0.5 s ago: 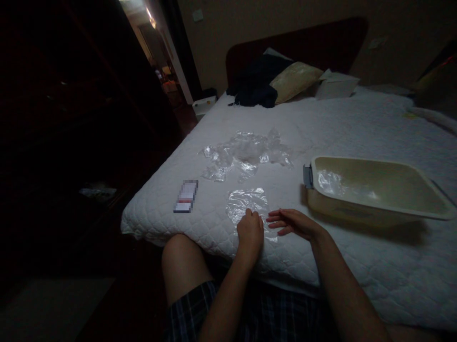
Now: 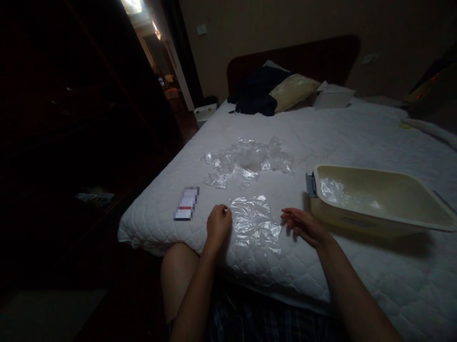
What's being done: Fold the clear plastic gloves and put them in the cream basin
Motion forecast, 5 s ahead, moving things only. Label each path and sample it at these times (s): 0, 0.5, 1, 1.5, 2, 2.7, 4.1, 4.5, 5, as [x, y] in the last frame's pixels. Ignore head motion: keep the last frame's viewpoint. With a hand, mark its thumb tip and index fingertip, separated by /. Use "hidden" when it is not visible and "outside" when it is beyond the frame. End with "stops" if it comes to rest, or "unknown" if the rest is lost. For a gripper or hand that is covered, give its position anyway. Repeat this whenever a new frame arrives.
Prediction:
clear plastic glove: [255, 224] [253, 223] [253, 226] [254, 228] [254, 230] [253, 232] [254, 233] [254, 230] [254, 237]
left hand: [229, 210]/[230, 210] [230, 206]/[231, 208] [230, 206]/[231, 205] [231, 206]/[231, 205] [231, 208]/[231, 206] [227, 201]/[230, 199] [232, 215]/[230, 212] [232, 216]/[231, 212] [231, 219]/[231, 216]
right hand: [291, 213]/[284, 211] [269, 203]/[269, 207] [268, 202]/[267, 202] [265, 203]/[265, 202] [268, 204]/[267, 204] [265, 198]/[263, 197] [270, 211]/[269, 211] stops

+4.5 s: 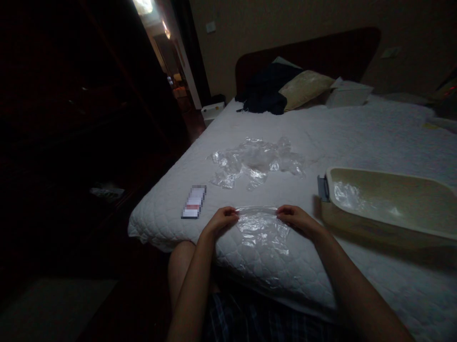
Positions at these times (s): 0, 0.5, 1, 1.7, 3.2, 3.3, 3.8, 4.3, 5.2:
clear plastic glove: [261, 233] [262, 240] [261, 242] [260, 241] [255, 240] [255, 240] [256, 241] [254, 242] [261, 240]
left hand: [239, 217]/[238, 213] [238, 220]/[238, 217] [235, 222]/[238, 219] [235, 222]/[239, 217] [234, 223]/[239, 223] [234, 224]/[240, 224] [235, 225]/[243, 224] [248, 235]/[252, 235] [233, 224]/[234, 223]
right hand: [279, 217]/[278, 215] [279, 216]/[279, 215] [281, 218]/[278, 214] [279, 218]/[278, 218] [272, 233]/[268, 233] [272, 235]/[269, 235] [270, 236]/[269, 237] [261, 225]/[259, 226] [288, 219]/[290, 223]

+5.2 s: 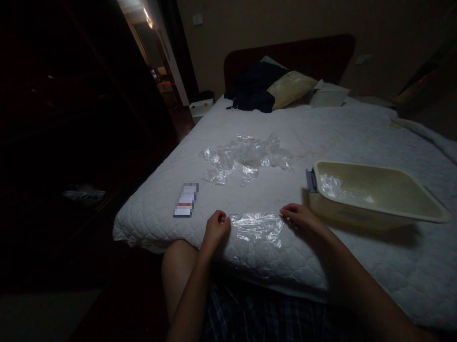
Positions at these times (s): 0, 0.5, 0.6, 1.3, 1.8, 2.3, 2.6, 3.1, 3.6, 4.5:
clear plastic glove: [256, 233] [257, 234] [255, 232] [256, 227] [255, 226] [258, 231] [257, 230] [253, 229] [255, 228] [258, 223]
left hand: [228, 219]/[228, 218] [238, 220]/[235, 218] [238, 215]/[235, 214] [238, 212]/[237, 211] [237, 215]/[235, 208] [239, 218]/[241, 218] [232, 225]/[244, 221] [232, 220]/[237, 215] [244, 222]/[251, 222] [232, 219]/[230, 227]
right hand: [280, 210]/[282, 215] [273, 216]/[277, 217] [273, 212]/[276, 213] [272, 208]/[272, 204] [275, 209]/[275, 208] [278, 205]/[277, 206] [272, 212]/[273, 204] [272, 214]/[270, 204] [262, 206]/[259, 205] [284, 203]/[284, 205]

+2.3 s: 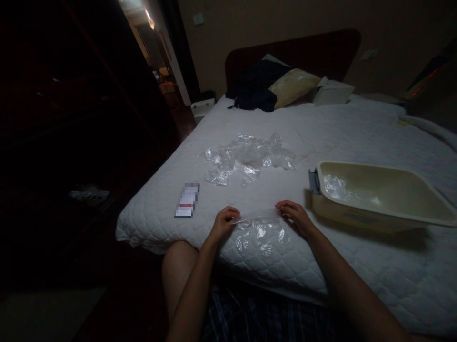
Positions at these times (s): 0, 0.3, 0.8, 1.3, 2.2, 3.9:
clear plastic glove: [259, 233] [258, 232] [255, 231] [256, 230] [259, 225] [255, 221]
left hand: [240, 219]/[242, 219] [233, 227]/[245, 223] [233, 222]/[238, 217] [245, 224]/[252, 224] [233, 220]/[231, 229] [237, 220]/[238, 208]
right hand: [280, 207]/[278, 207] [273, 214]/[275, 205] [274, 215]/[272, 206] [263, 208]/[260, 206] [286, 205]/[286, 207] [277, 210]/[280, 209]

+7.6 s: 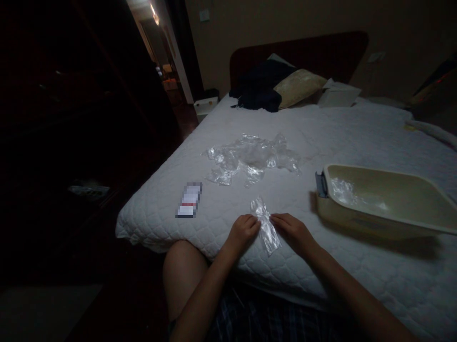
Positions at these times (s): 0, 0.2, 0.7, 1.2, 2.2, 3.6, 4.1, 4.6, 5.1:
clear plastic glove: [265, 225] [264, 225] [263, 226] [260, 212] [255, 209] [270, 227] [269, 227] [272, 227] [367, 202]
right hand: [277, 226]/[269, 219] [276, 226]/[268, 219] [273, 227]/[266, 223] [269, 219]/[268, 222] [265, 215]/[267, 218] [275, 220]/[273, 219] [275, 227]/[273, 221] [276, 227]/[277, 230] [365, 207]/[358, 203]

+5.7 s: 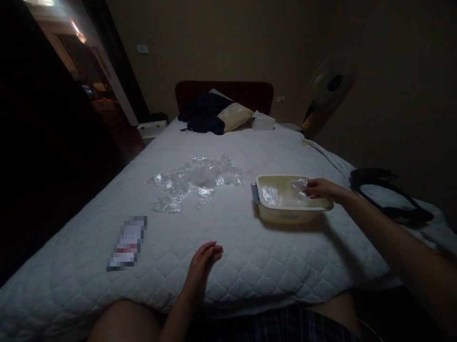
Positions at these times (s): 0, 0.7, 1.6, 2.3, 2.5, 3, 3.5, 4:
clear plastic glove: [298, 189] [291, 200] [288, 203] stops
clear plastic glove: [204, 196] [204, 196] [204, 196] [204, 196] [201, 196] [209, 209] [204, 226] [213, 236]
left hand: [214, 248]/[215, 244] [212, 247]/[214, 244] [211, 247]/[214, 246] [186, 242]/[191, 239] [186, 243]/[191, 240] [187, 242]/[192, 239] [194, 234]/[203, 232] [204, 236]/[205, 238]
right hand: [302, 192]/[303, 191] [295, 192]/[295, 192] [290, 193]/[283, 191] [224, 194]/[221, 192] [209, 207]/[203, 203] [219, 209]/[217, 209] [220, 222]/[218, 221] [217, 233]/[212, 223]

